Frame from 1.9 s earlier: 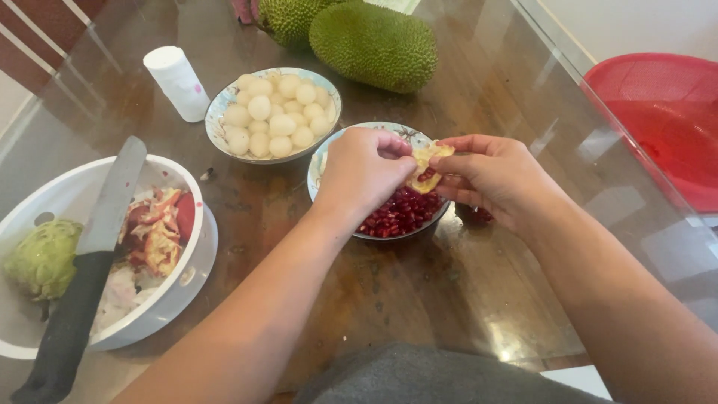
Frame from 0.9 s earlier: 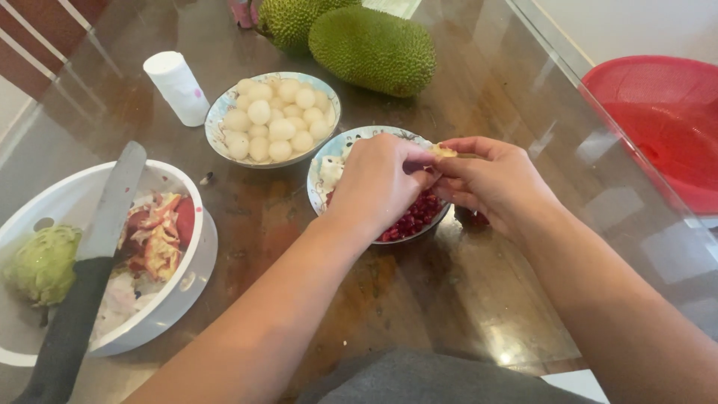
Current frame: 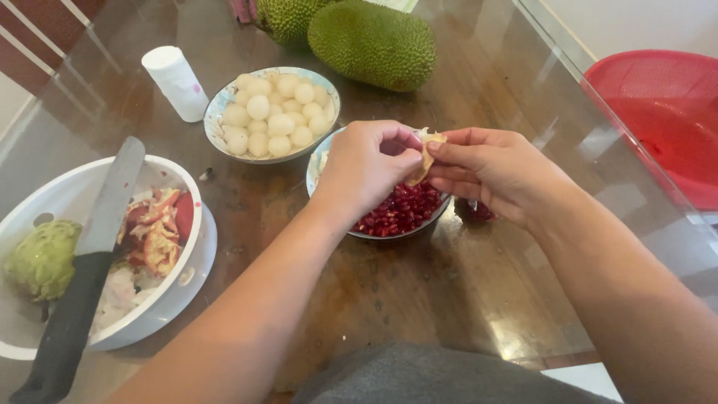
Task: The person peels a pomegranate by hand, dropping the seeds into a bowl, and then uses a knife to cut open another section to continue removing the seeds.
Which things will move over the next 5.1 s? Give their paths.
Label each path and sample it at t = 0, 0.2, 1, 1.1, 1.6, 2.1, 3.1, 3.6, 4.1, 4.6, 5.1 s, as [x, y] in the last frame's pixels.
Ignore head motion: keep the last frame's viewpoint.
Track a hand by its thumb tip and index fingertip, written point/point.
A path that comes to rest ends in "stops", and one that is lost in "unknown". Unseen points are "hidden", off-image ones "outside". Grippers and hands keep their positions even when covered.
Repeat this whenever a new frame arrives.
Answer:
pale yellow pomegranate rind piece: [424, 157] [426, 163] [393, 157] [360, 163] [170, 201] [169, 248] stops
pomegranate section with red seeds: [477, 210] [477, 210] hidden hidden hidden [482, 201] [404, 156] [408, 162] [413, 169] [415, 167] [409, 171]
thin white pomegranate membrane scrap: hidden hidden hidden hidden hidden hidden [390, 147] [392, 154] [395, 161] [397, 160] [382, 146]
left hand: [415, 156]/[418, 148] [419, 163]/[419, 155] [386, 154]/[377, 128] [343, 165]/[340, 137] [186, 191]/[172, 160] [383, 180]/[397, 161] [384, 147]/[384, 132] [393, 152]/[388, 150] [368, 136]/[374, 134] [392, 155]/[391, 148] [383, 143]/[379, 143]
right hand: [438, 144]/[436, 144] [435, 149]/[438, 150] [412, 151]/[411, 143] [384, 173]/[381, 156] [400, 165]/[391, 160] [479, 207]/[485, 199] [420, 138]/[407, 145] [419, 146]/[409, 151] [425, 152]/[414, 160] [423, 149]/[411, 158] [419, 150]/[408, 157]

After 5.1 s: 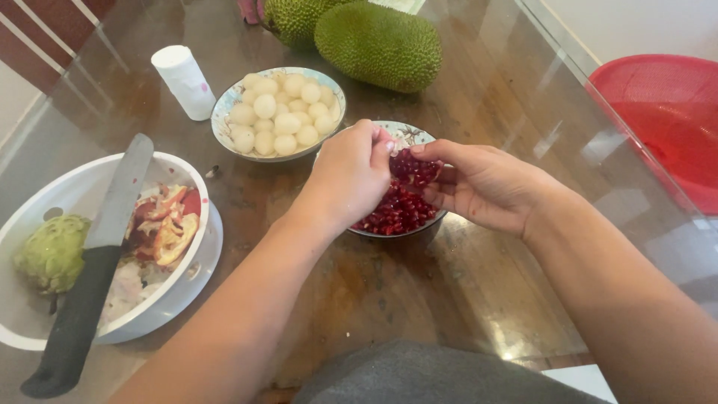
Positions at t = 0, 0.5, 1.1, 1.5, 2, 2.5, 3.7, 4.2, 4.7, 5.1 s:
pomegranate section with red seeds: [414, 168] [385, 170] [351, 171] [371, 162] [416, 158] [427, 168] [427, 169] [437, 171] [437, 167] [412, 164]
thin white pomegranate membrane scrap: [387, 145] [318, 139] hidden hidden hidden hidden hidden hidden hidden hidden
left hand: [388, 141]/[384, 141] [307, 131]/[307, 136] [174, 200]/[165, 189] [166, 186]/[178, 165] [411, 164]/[400, 141] [426, 165]/[427, 155] [406, 168]/[413, 159] [387, 165]/[395, 157] [368, 168]/[386, 154] [363, 164]/[375, 157]
right hand: [424, 149]/[413, 155] [398, 150]/[388, 153] [368, 158]/[361, 157] [387, 149]/[382, 152] [435, 139]/[421, 145] [431, 146]/[424, 155] [422, 147]/[418, 153] [440, 151]/[434, 155] [442, 147]/[449, 159] [419, 142]/[416, 150]

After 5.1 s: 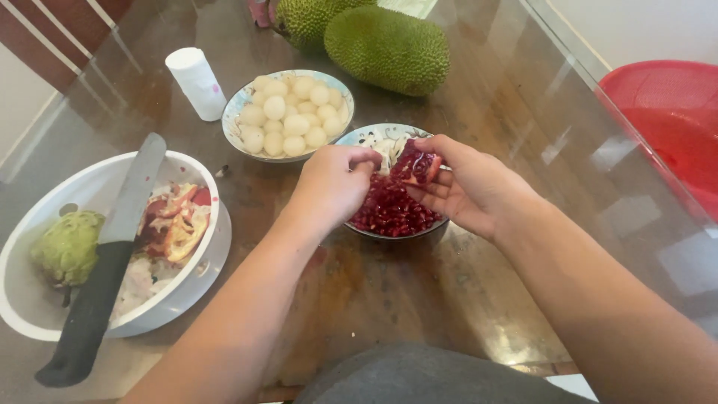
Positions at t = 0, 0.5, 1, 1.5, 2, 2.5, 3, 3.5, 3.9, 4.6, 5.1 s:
pomegranate section with red seeds: [415, 165] [367, 174] [375, 171] [381, 171] [384, 171] [397, 165] [434, 165] [418, 165] [400, 165] [403, 168] [407, 167]
left hand: [368, 164]/[380, 158] [225, 156]/[216, 164] [177, 200]/[187, 184] [180, 193]/[173, 181] [183, 189]/[183, 176] [320, 146]/[308, 123] [373, 129]/[390, 135] [232, 136]/[243, 138] [173, 193]/[176, 168] [192, 210]/[185, 204] [168, 191]/[183, 187]
right hand: [423, 143]/[420, 151] [370, 150]/[370, 159] [380, 150]/[379, 158] [386, 148]/[382, 158] [392, 149]/[388, 154] [407, 143]/[401, 152] [447, 142]/[440, 153] [430, 144]/[423, 153] [411, 144]/[406, 153] [413, 147]/[407, 156] [417, 146]/[411, 153]

